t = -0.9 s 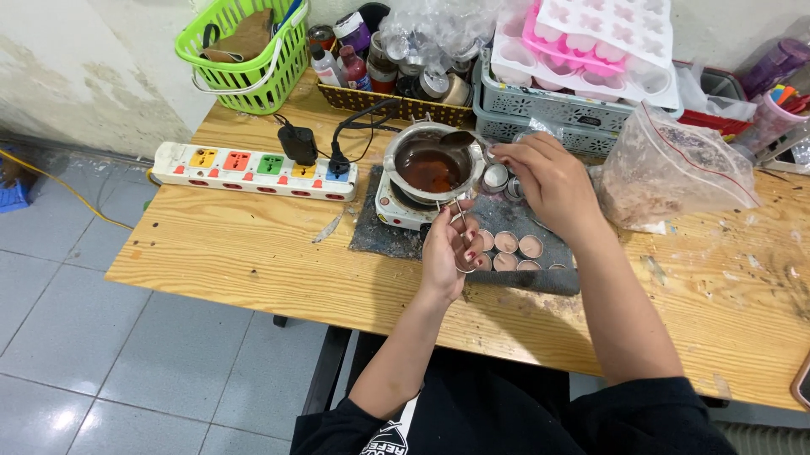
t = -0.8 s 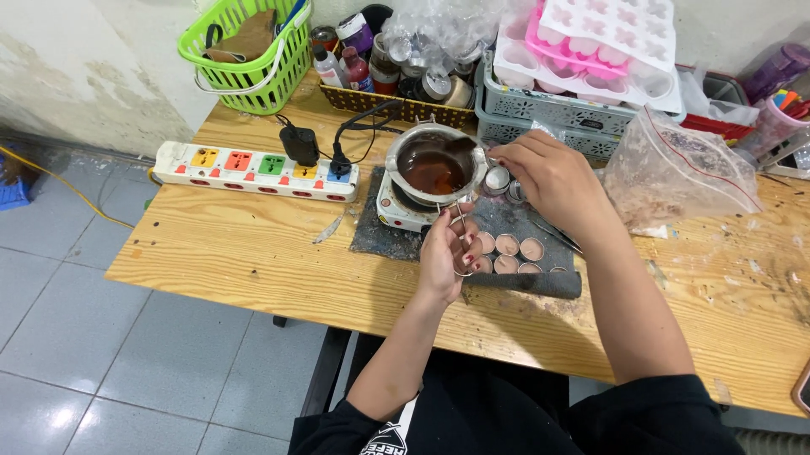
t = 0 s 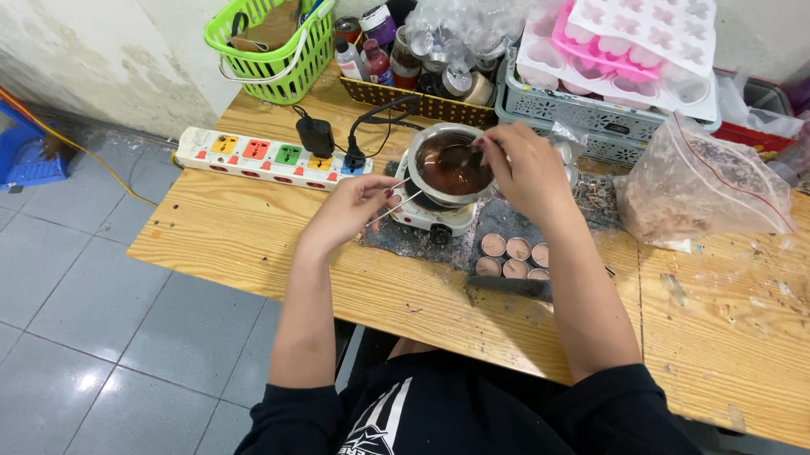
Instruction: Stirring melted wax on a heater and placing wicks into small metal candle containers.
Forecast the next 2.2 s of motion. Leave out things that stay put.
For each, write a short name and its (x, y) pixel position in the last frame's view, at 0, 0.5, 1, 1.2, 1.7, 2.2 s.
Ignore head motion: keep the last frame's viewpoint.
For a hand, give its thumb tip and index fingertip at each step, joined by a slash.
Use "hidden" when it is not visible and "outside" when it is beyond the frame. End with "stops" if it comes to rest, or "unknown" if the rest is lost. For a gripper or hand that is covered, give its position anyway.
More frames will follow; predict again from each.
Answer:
metal spoon: (463, 152) (454, 163) (473, 158) (472, 163) (457, 143) (434, 148)
left hand: (387, 195)/(400, 183) (371, 183)/(381, 177) (356, 185)/(366, 181) (367, 178)/(380, 178) (354, 147)/(375, 154) (355, 148)/(373, 155)
right hand: (486, 145)/(484, 144) (478, 155)/(470, 156) (500, 143)/(493, 148) (496, 137)/(482, 149) (473, 141)/(469, 137) (450, 163)/(446, 158)

